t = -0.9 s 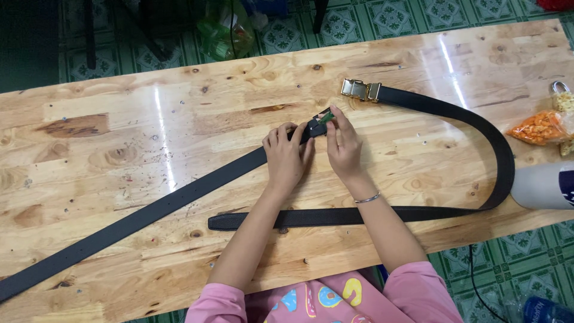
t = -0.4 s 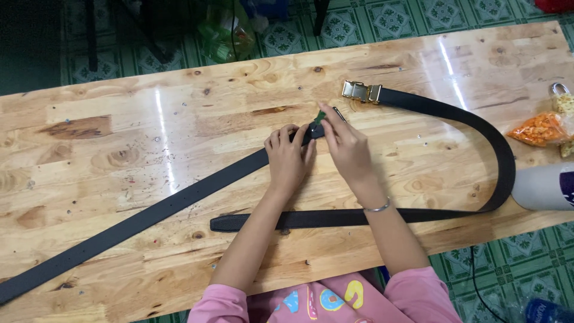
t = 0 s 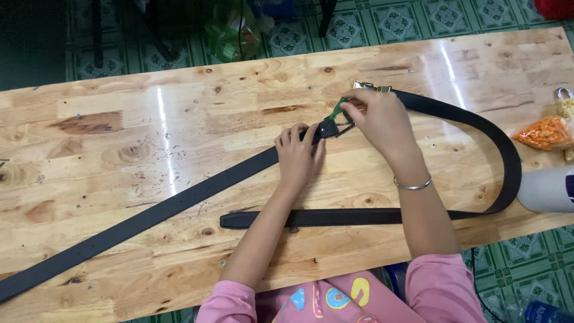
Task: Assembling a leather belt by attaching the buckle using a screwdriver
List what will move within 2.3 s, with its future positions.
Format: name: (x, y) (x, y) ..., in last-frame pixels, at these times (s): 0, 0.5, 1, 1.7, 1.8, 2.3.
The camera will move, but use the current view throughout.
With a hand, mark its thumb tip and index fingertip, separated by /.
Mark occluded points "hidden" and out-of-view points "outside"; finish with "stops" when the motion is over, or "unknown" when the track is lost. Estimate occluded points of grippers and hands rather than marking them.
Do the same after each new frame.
small green screwdriver: (338, 109) (334, 115) (334, 111) (334, 116) (334, 116) (352, 117)
right hand: (346, 105)/(344, 98) (343, 108)/(345, 108) (330, 95)/(345, 104) (338, 113)/(339, 115) (336, 111)/(344, 115) (351, 99)/(367, 131)

